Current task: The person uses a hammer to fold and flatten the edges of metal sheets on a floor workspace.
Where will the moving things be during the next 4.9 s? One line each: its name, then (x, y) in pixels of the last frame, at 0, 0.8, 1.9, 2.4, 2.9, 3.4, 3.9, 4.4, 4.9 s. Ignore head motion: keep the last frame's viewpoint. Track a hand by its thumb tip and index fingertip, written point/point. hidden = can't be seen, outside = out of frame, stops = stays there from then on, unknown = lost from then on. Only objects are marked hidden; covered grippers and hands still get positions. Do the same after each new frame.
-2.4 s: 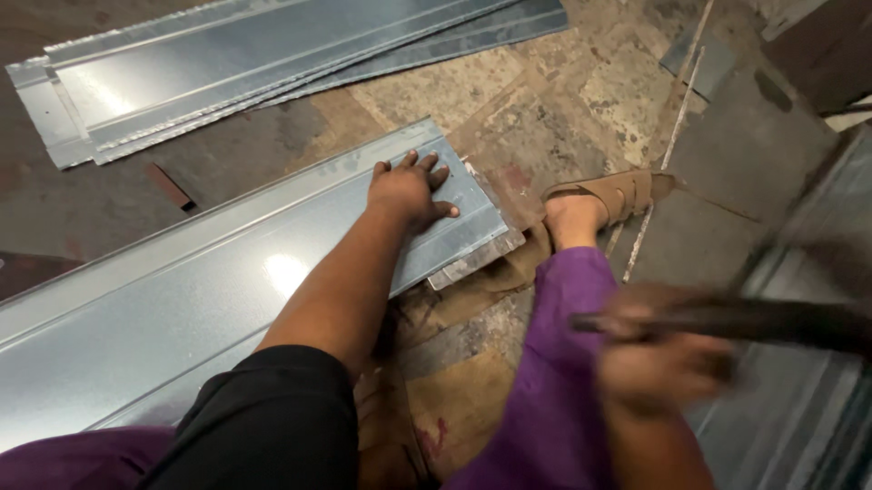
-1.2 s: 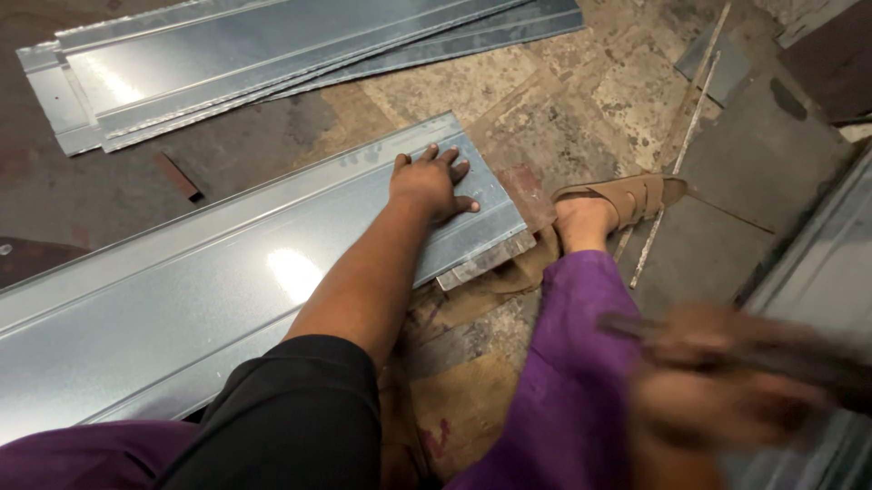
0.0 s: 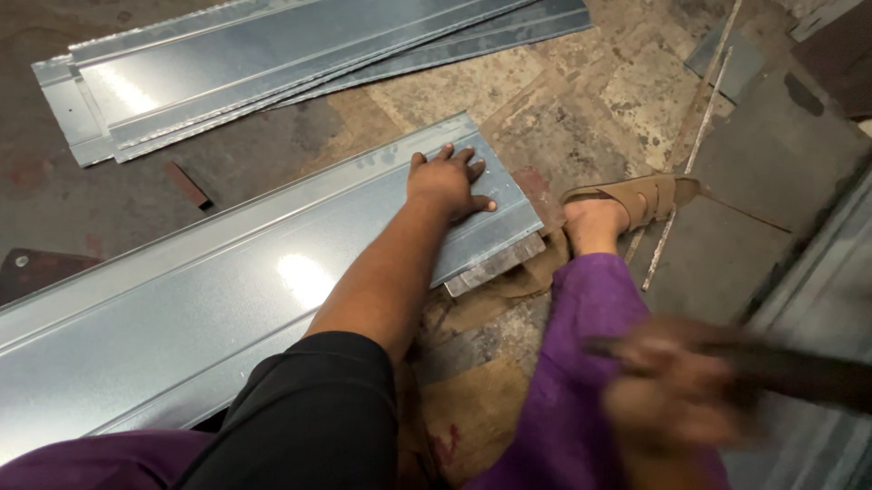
ball-peen hammer: (797, 373) (508, 286) (489, 288) (502, 281) (524, 274) (783, 372) (816, 346) (743, 252) (638, 235)
long galvanized metal sheet: (188, 310) (193, 313) (199, 299) (212, 292) (248, 273) (266, 265) (280, 271) (290, 289) (292, 282)
left hand: (493, 213)/(481, 164) (498, 209)/(486, 164) (329, 199)/(284, 143) (191, 220)/(160, 246) (225, 204)/(198, 230) (242, 200)/(206, 225) (254, 201)/(211, 226) (269, 196)/(234, 217) (280, 192)/(245, 215)
right hand: (653, 355)/(645, 337) (521, 327)/(534, 304) (488, 326)/(494, 307) (500, 308)/(507, 291) (525, 302)/(531, 288) (713, 356)/(678, 330) (761, 339)/(735, 322) (694, 305)/(670, 309) (627, 290)/(614, 298)

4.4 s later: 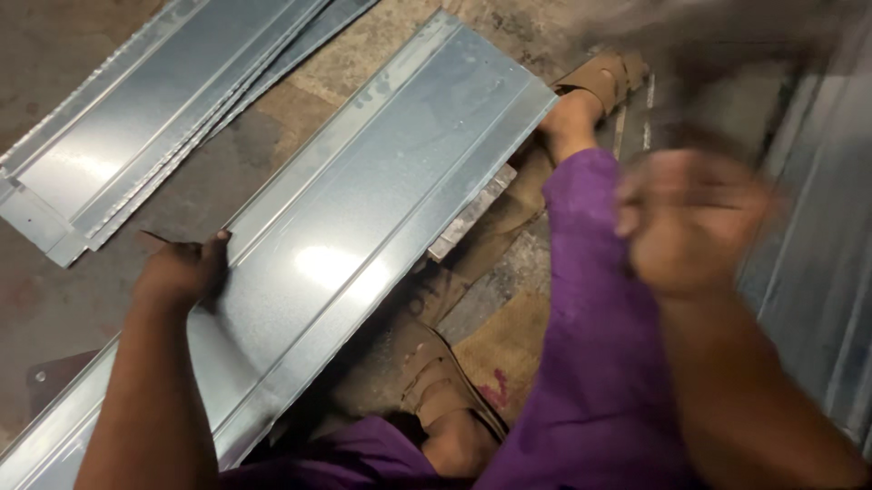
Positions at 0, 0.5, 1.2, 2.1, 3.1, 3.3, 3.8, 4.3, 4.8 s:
ball-peen hammer: (695, 102) (588, 125) (780, 138) (496, 216) (800, 208) (491, 224) (621, 204) (828, 229) (795, 128)
long galvanized metal sheet: (279, 310) (277, 304) (276, 299) (282, 287) (286, 278) (284, 281) (291, 275) stops
left hand: (226, 230)/(207, 261) (234, 222)/(215, 256) (237, 217)/(222, 252) (243, 210)/(228, 240) (249, 204)/(232, 237) (250, 203)/(233, 234) (259, 198)/(242, 230) (263, 193)/(244, 225) (268, 192)/(246, 225)
right hand: (659, 180)/(639, 193) (594, 188)/(588, 200) (739, 184)/(704, 175) (514, 230)/(514, 226) (685, 234)/(662, 208) (506, 243)/(505, 238) (591, 238)/(576, 218) (772, 248)/(724, 213) (713, 199)/(686, 189)

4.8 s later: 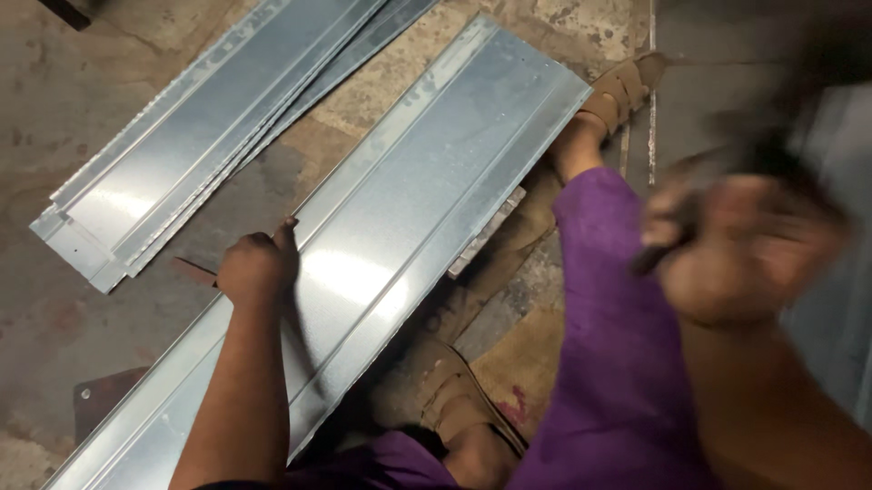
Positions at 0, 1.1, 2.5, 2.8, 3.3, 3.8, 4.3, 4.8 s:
ball-peen hammer: (770, 143) (849, 237) (649, 221) (675, 112) (532, 198) (505, 236) (561, 207) (817, 211)
left hand: (290, 220)/(269, 251) (227, 266)/(212, 291) (251, 250)/(239, 283) (258, 243)/(247, 277) (264, 238)/(250, 270) (268, 235)/(254, 270) (273, 230)/(260, 264) (278, 229)/(265, 262)
right hand: (702, 210)/(677, 202) (822, 239)/(786, 205) (586, 245)/(575, 223) (632, 185)/(639, 213) (549, 238)/(562, 239) (527, 251)/(542, 249) (550, 251)/(557, 238) (655, 237)/(629, 222)

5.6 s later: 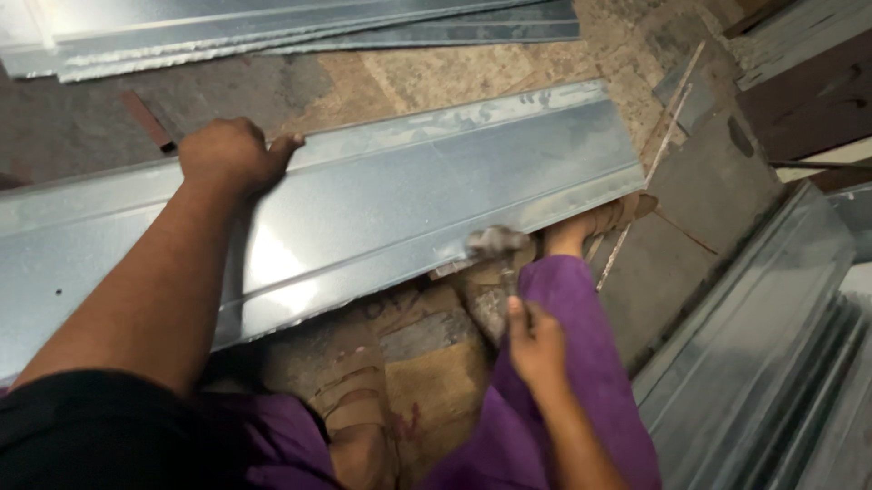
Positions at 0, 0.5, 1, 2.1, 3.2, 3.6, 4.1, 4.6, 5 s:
ball-peen hammer: (507, 272) (774, 370) (803, 347) (776, 277) (609, 230) (605, 295) (782, 360) (781, 320) (526, 250)
long galvanized metal sheet: (292, 227) (284, 225) (293, 218) (305, 216) (310, 211) (314, 211) (320, 211) (326, 207) (331, 205)
left hand: (299, 141)/(254, 155) (202, 161)/(155, 166) (225, 144)/(183, 164) (247, 135)/(201, 160) (257, 134)/(212, 159) (260, 128)/(216, 153) (271, 121)/(221, 143) (275, 128)/(230, 152) (279, 131)/(235, 148)
right hand: (522, 301)/(521, 304) (677, 336)/(679, 318) (795, 352)/(750, 325) (773, 304)/(730, 291) (594, 290)/(574, 308) (554, 315)/(548, 298) (723, 351)/(676, 321) (757, 337)/(706, 317) (541, 293)/(533, 314)

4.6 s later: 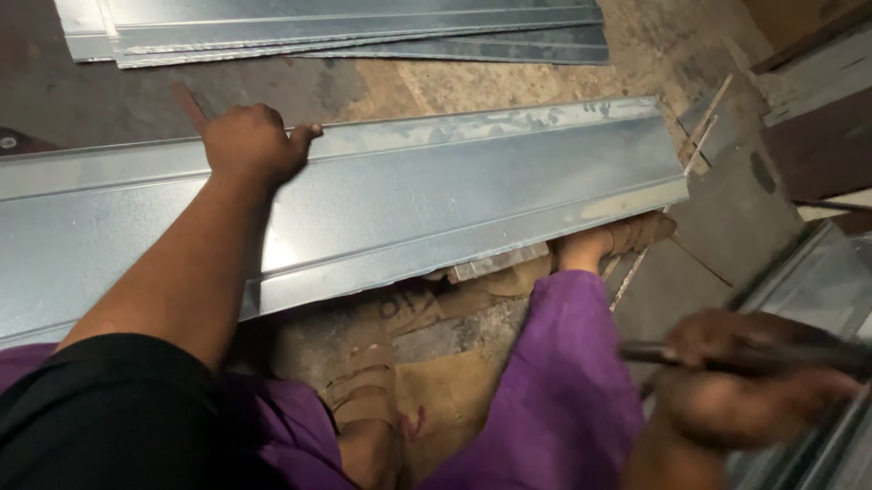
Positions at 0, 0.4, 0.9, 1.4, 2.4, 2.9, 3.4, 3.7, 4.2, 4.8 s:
ball-peen hammer: (804, 358) (546, 266) (504, 282) (743, 389) (513, 277) (516, 274) (725, 381) (663, 269) (535, 281) (513, 283)
long galvanized metal sheet: (354, 207) (359, 206) (365, 207) (374, 209) (414, 205) (404, 199) (414, 194) stops
left hand: (314, 128)/(269, 146) (318, 131)/(274, 143) (327, 130)/(283, 144) (344, 133)/(298, 144) (330, 140)/(296, 152) (212, 140)/(166, 152) (231, 132)/(182, 152) (233, 131)/(183, 149) (242, 133)/(191, 147) (254, 130)/(204, 142)
right hand: (778, 374)/(726, 348) (557, 309)/(548, 330) (530, 319)/(532, 313) (640, 355)/(614, 341) (514, 314)/(513, 315) (512, 316)/(507, 329) (615, 364)/(624, 341) (616, 324)/(622, 319) (537, 324)/(555, 308) (520, 328)/(538, 312)

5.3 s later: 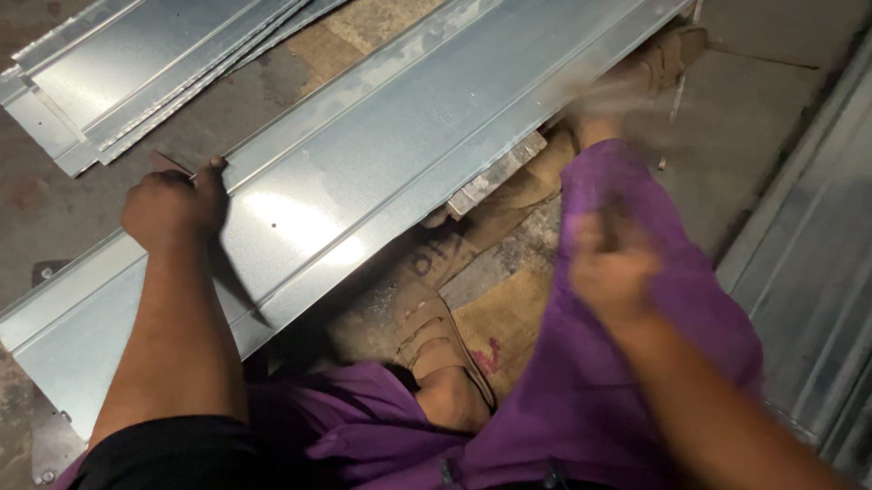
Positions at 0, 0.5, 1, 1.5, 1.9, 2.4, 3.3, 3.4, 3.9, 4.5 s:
ball-peen hammer: (606, 157) (805, 174) (811, 134) (631, 107) (506, 203) (710, 176) (541, 167) (692, 76) (544, 156) (528, 166)
long galvanized metal sheet: (403, 144) (407, 140) (412, 136) (415, 135) (415, 137) (422, 133) (429, 125) stops
left hand: (217, 160)/(189, 193) (224, 161)/(192, 193) (233, 157)/(202, 188) (235, 154)/(204, 185) (236, 152)/(205, 182) (246, 148)/(217, 178) (253, 138)/(225, 171) (254, 141)/(229, 175) (258, 138)/(232, 174) (260, 135)/(233, 170)
right hand: (577, 222)/(593, 191) (633, 199)/(639, 194) (712, 182)/(700, 182) (616, 187)/(621, 179) (542, 235)/(555, 211) (606, 214)/(629, 190) (554, 220)/(571, 188) (634, 190)/(652, 167) (557, 220)/(575, 191) (549, 226)/(565, 193)

